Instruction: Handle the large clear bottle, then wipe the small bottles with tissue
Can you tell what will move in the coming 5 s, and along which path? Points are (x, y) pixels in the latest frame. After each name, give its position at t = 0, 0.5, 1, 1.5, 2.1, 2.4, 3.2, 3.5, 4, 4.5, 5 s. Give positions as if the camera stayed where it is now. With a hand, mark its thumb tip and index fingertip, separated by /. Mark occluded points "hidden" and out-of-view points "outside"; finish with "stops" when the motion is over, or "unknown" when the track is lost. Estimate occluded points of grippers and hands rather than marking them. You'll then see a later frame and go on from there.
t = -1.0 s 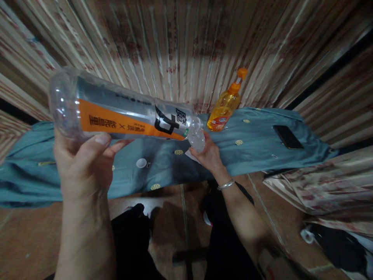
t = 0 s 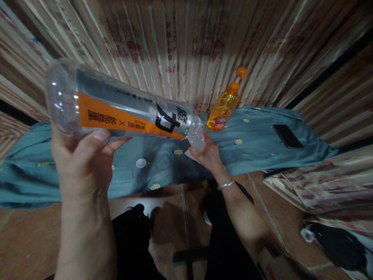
large clear bottle with orange label: (119, 107) (118, 105) (118, 103) (117, 104) (116, 104) (117, 103) (117, 101) (116, 101) (116, 99) stops
left hand: (116, 136)/(54, 74) (111, 136)/(70, 87) (111, 135)/(51, 71) (114, 134)/(54, 75) (112, 135)/(54, 75) (111, 137)/(50, 69) (109, 137)/(59, 78) (114, 135)/(63, 74) (111, 136)/(55, 70) (116, 130)/(61, 70) (121, 128)/(57, 67)

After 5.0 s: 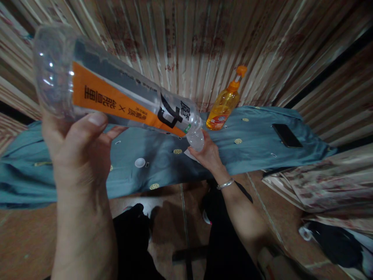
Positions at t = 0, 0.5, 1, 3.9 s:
large clear bottle with orange label: (114, 88) (114, 86) (115, 84) (122, 65)
left hand: (120, 121)/(51, 54) (114, 123)/(66, 73) (111, 118)/(65, 74) (116, 97)/(55, 45)

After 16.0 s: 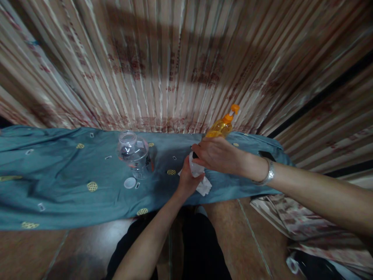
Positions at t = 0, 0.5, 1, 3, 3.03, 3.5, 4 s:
small clear bottle with pink label: (196, 166) (195, 165) (194, 164) (184, 161) (184, 161) (188, 161) (185, 161)
black pump cap: (195, 155) (195, 156) (193, 153) (184, 150) stops
white tissue: (203, 186) (203, 186) (203, 186) (200, 178) (200, 178) (200, 171) (197, 165)
right hand: (194, 159)/(199, 153) (193, 161)/(197, 153) (197, 156)/(199, 146) (198, 168)/(192, 158) (198, 169)/(192, 159) (199, 166)/(195, 157) (196, 168)/(193, 157)

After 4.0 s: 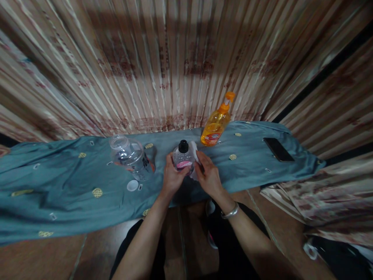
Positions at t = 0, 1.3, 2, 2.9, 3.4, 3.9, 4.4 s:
small clear bottle with pink label: (184, 158) (176, 162) (176, 158) (212, 140) (214, 143) stops
black pump cap: (184, 146) (162, 140) (165, 138) (218, 118) (221, 126) (222, 127) (224, 128)
white tissue: (195, 162) (195, 173) (200, 175) (211, 186) (225, 165) (221, 161) (213, 173)
left hand: (190, 166)/(178, 153) (168, 157)/(168, 154) (177, 156)/(170, 153) (212, 134)/(210, 130) (213, 138)/(211, 134) unknown
right hand: (195, 164)/(191, 153) (192, 167)/(184, 164) (199, 171)/(195, 170) (206, 183)/(203, 183) (222, 161)/(219, 154) (220, 156)/(219, 145) (211, 165)/(210, 157)

